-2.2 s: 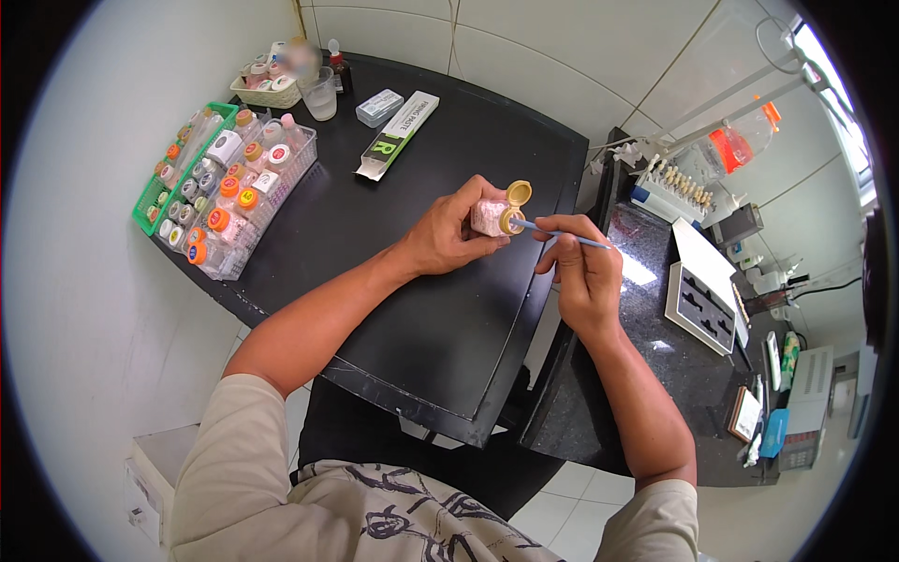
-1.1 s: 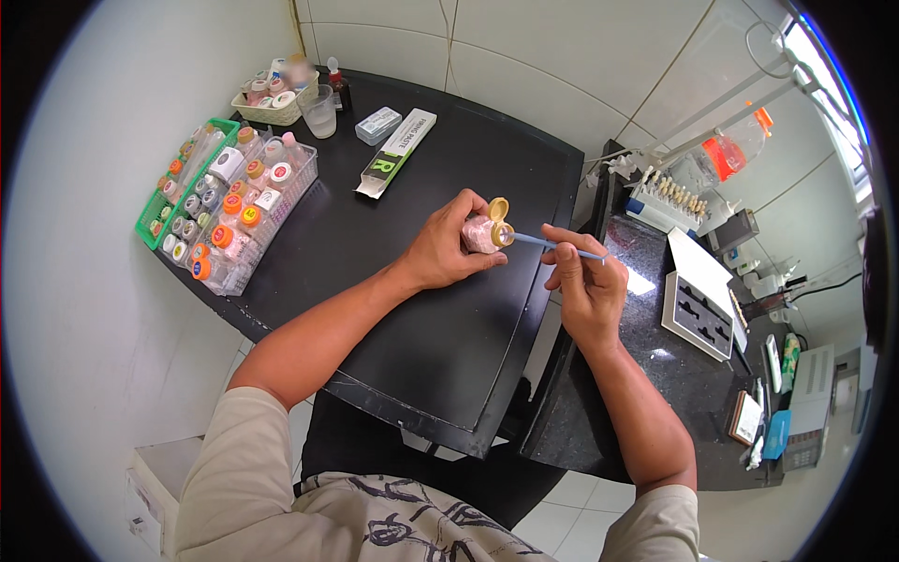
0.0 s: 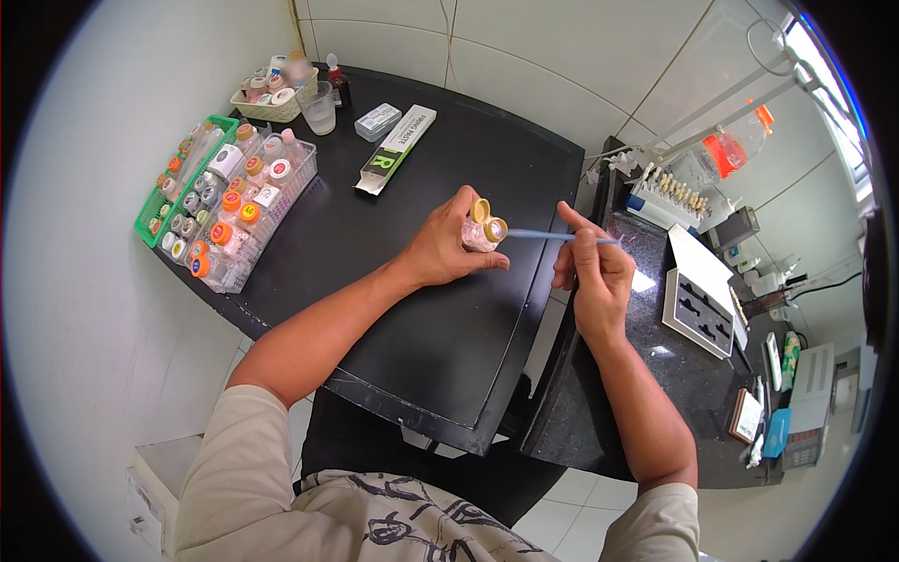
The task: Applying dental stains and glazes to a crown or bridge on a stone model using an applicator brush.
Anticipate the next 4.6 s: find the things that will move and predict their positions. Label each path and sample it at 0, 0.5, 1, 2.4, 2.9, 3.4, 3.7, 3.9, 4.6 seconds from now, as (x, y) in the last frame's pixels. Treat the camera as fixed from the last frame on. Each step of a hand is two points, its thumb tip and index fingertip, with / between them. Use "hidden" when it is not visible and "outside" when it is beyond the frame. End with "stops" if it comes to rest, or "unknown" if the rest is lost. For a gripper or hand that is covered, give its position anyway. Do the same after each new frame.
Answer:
blue double-ended applicator tool: (556, 236) (555, 236) (556, 239) (574, 222) (578, 221) (583, 238) (572, 239) stops
small clear powder jar with yellow flip cap: (483, 233) (485, 233) (484, 236) (472, 213) (468, 199) (350, 200) (140, 196) (153, 196) hidden
left hand: (507, 267)/(477, 215) (508, 268)/(477, 219) (508, 270)/(480, 221) (499, 236)/(481, 196) (484, 202)/(461, 166) (328, 195)/(338, 159) (146, 185)/(134, 178) (160, 190)/(146, 185) (178, 191)/(172, 179)
right hand: (582, 230)/(557, 213) (573, 233)/(554, 211) (578, 236)/(558, 209) (617, 213)/(587, 196) (622, 212)/(596, 195) (624, 225)/(596, 210) (614, 221)/(585, 212) (614, 224)/(586, 214) (605, 222)/(578, 217)

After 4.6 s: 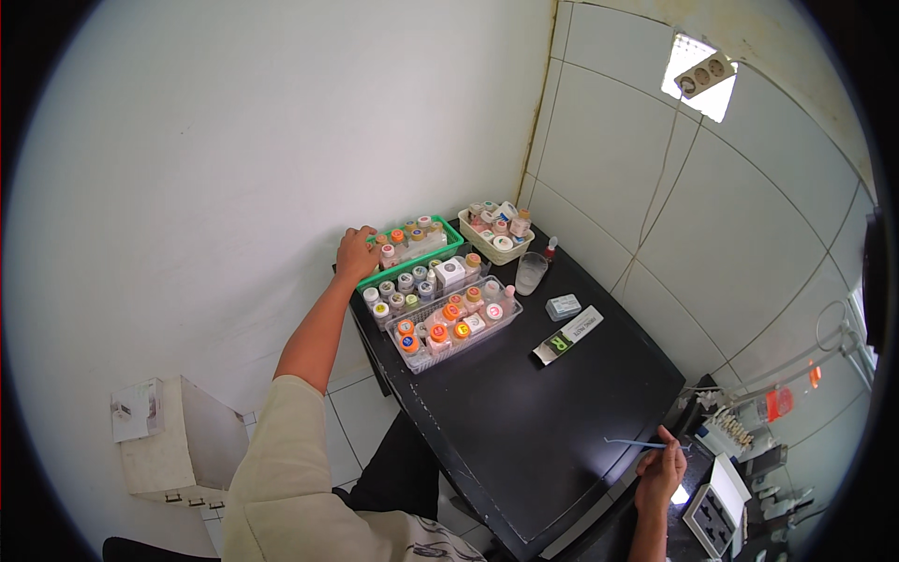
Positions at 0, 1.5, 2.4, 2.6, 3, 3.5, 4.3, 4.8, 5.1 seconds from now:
blue double-ended applicator tool: (646, 444) (635, 439) (633, 443) (631, 435) (641, 441) (638, 446) (627, 460) stops
small clear powder jar with yellow flip cap: (381, 242) (510, 263) (545, 332) (554, 366) (587, 404) (581, 411) (591, 427) stops
left hand: (376, 248)/(375, 235) (484, 232)/(528, 211) (541, 312)/(573, 295) (558, 339)/(581, 346) (600, 382)/(614, 381) (598, 396)/(598, 391) (590, 451)/(619, 408) (596, 432)/(615, 410) (593, 435)/(613, 412)
right hand: (676, 438)/(660, 429) (664, 432)/(645, 423) (663, 436)/(644, 427) (663, 429)/(640, 421) (670, 433)/(648, 436) (659, 441)/(644, 442) (624, 456)/(625, 447) (612, 460)/(620, 445) (613, 458)/(622, 441)

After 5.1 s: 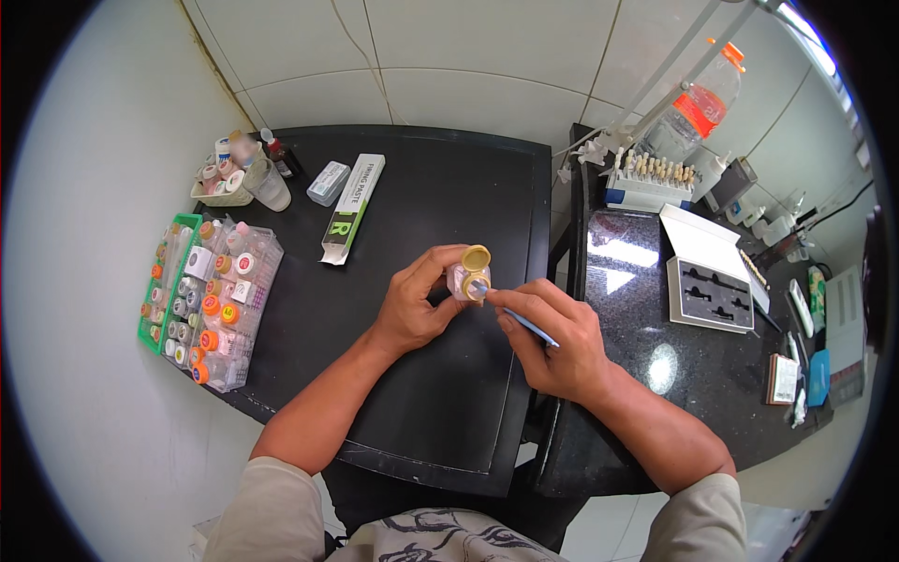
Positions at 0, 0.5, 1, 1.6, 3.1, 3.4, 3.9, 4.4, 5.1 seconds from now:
blue double-ended applicator tool: (517, 318) (520, 314) (525, 314) (510, 328) (519, 312) (531, 299) (524, 305) (528, 298) (534, 296)
left hand: (470, 293)/(471, 252) (477, 303)/(476, 259) (480, 305)/(476, 262) (482, 314)/(466, 265) (473, 300)/(464, 248) (468, 309)/(477, 244) (472, 298)/(466, 257) (479, 303)/(476, 244) (476, 305)/(475, 247)
right hand: (504, 319)/(495, 295) (502, 316)/(494, 298) (505, 315)/(498, 305) (496, 329)/(490, 314) (505, 311)/(497, 296) (513, 300)/(507, 289) (509, 306)/(500, 291) (515, 294)/(505, 281) (520, 296)/(507, 286)

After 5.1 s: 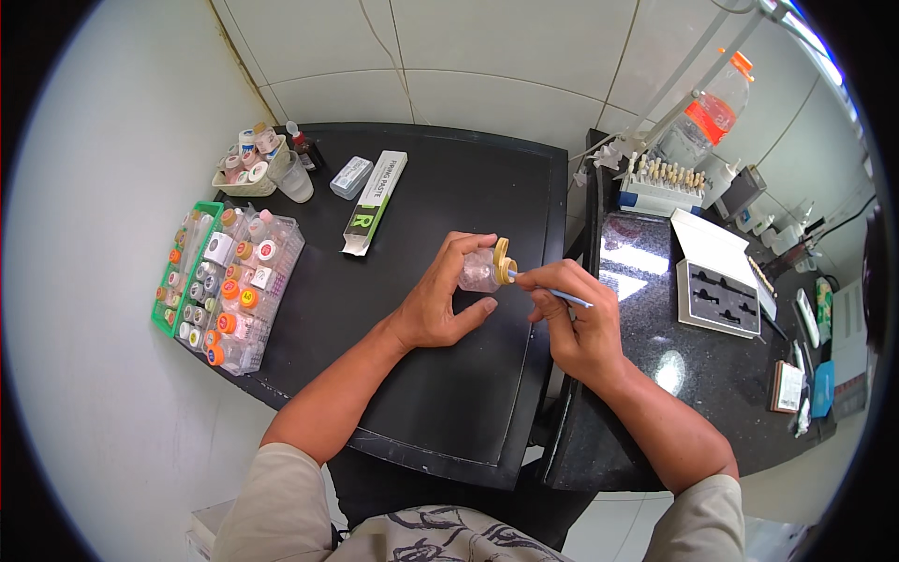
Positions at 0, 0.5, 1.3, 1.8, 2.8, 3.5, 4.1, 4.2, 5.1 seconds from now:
left hand: (491, 301)/(493, 243) (488, 293)/(487, 252) (492, 298)/(493, 250) (490, 304)/(497, 238) (490, 301)/(483, 261) (494, 297)/(484, 247) (487, 304)/(488, 261) (486, 304)/(486, 255) (490, 306)/(495, 242)

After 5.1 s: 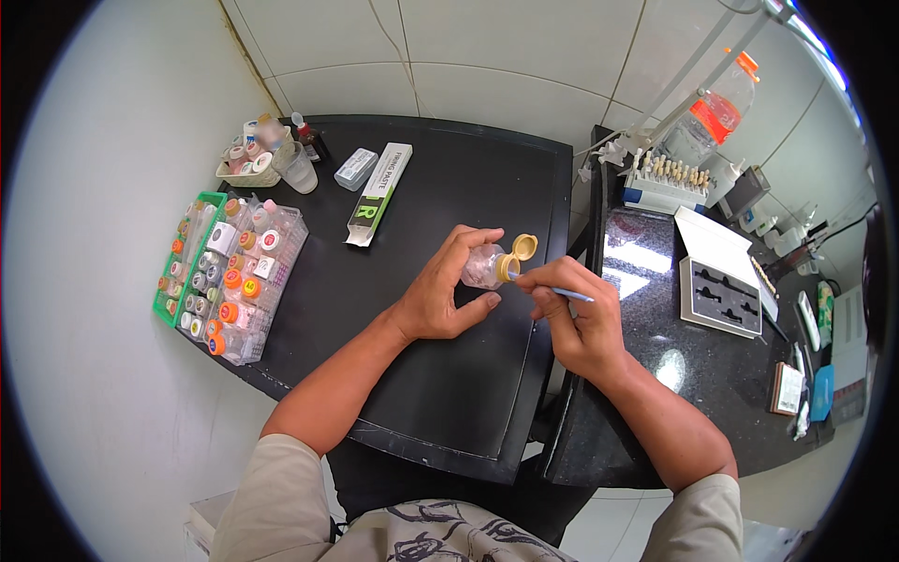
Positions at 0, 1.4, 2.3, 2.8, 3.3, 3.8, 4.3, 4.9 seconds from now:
left hand: (494, 299)/(500, 235) (497, 291)/(498, 237) (499, 294)/(500, 238) (499, 294)/(500, 239) (496, 298)/(501, 239) (500, 301)/(494, 253) (494, 288)/(489, 253) (494, 289)/(485, 252)

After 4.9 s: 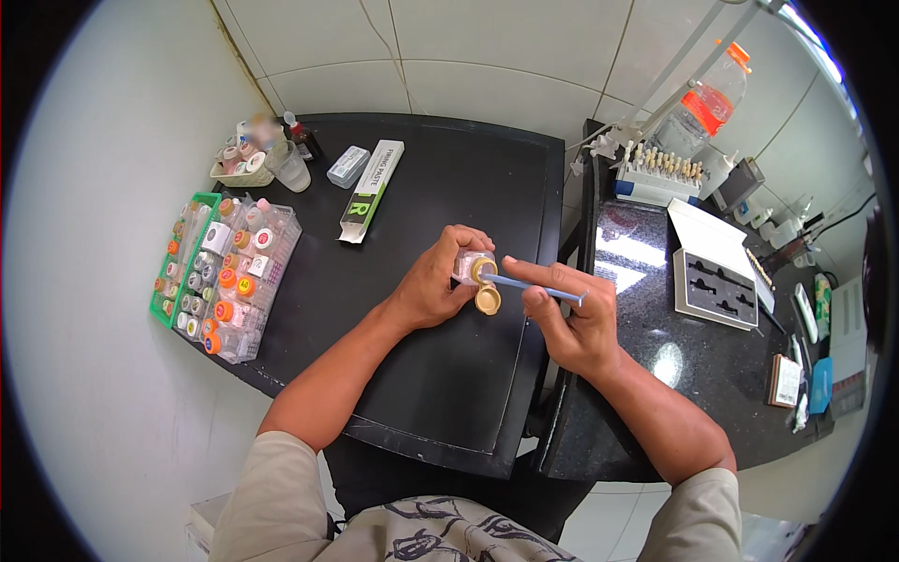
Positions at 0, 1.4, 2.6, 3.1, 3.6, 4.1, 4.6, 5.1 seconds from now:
blue double-ended applicator tool: (531, 287) (529, 294) (541, 254) (569, 231) stops
small clear powder jar with yellow flip cap: (473, 267) (478, 272) (479, 257) (464, 231) (392, 235) (149, 243) (177, 247) hidden
left hand: (487, 284)/(477, 247) (489, 287)/(482, 247) (491, 278)/(494, 224) (485, 251)/(471, 204) (409, 243)/(399, 202) (157, 235)/(136, 234) (187, 248)/(167, 244) (189, 236)/(180, 237)
right hand: (517, 292)/(509, 261) (513, 298)/(507, 284) (560, 247)/(540, 227) (604, 207)/(572, 208) (599, 207)/(572, 206) (595, 204)/(571, 207) stops

